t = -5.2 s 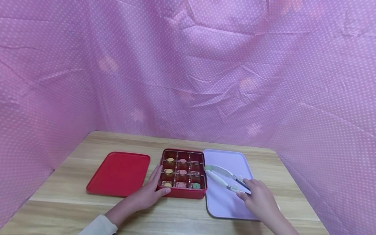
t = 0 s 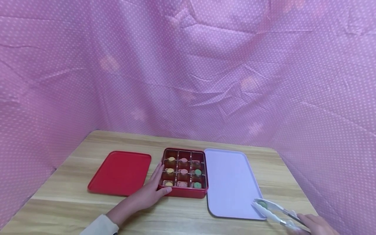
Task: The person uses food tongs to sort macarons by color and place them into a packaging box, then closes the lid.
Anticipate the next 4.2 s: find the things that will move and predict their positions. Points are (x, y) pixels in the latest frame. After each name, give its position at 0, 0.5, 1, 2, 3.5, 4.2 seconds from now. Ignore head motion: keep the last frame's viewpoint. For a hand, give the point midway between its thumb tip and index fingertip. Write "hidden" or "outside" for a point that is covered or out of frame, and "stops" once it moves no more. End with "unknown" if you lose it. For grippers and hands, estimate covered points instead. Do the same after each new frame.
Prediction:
white food tongs: hidden (292, 220) (290, 219) (269, 203) (239, 172) (224, 164)
green macaron: hidden (264, 204) (262, 203) (243, 189) hidden hidden

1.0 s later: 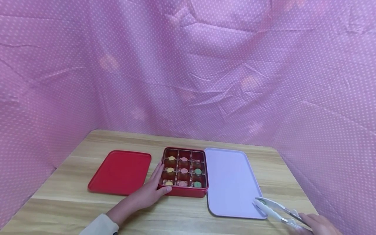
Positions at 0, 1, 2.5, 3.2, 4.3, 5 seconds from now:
white food tongs: (291, 219) (270, 203) (239, 172) (224, 164) (225, 164) (240, 172)
green macaron: (263, 203) (244, 189) hidden hidden (197, 162) (197, 162)
right hand: (293, 220) (273, 205) (241, 174) (222, 165) (224, 165) (240, 172)

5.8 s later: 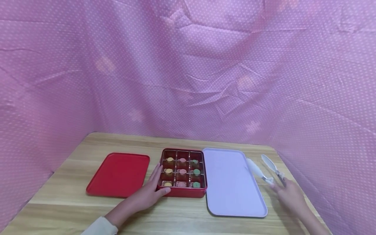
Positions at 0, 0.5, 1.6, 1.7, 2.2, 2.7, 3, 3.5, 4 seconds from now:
white food tongs: (275, 178) (280, 182) (284, 186) stops
right hand: (271, 181) (278, 186) (233, 181) (218, 184) (162, 194) (136, 194) (131, 193) (132, 189) (134, 186)

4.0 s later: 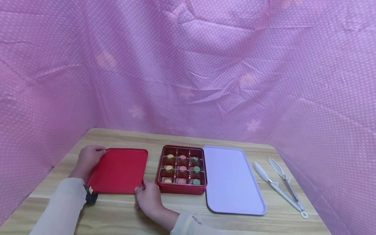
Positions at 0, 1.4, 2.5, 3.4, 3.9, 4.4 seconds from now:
red square lid: (119, 170) (133, 160) (183, 159) (188, 157) (188, 157) (190, 155)
left hand: (104, 151) (110, 143) (157, 137) (166, 131) stops
right hand: (134, 182) (155, 165) (206, 169) (210, 170) (209, 170) (212, 167)

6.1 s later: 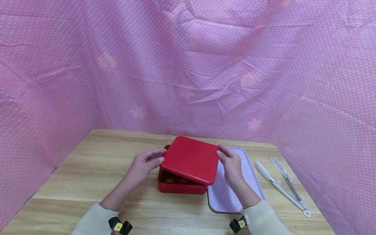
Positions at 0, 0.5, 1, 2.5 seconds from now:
left hand: (162, 154) (161, 163) (162, 168) unknown
right hand: (215, 148) (205, 146) (201, 147) unknown

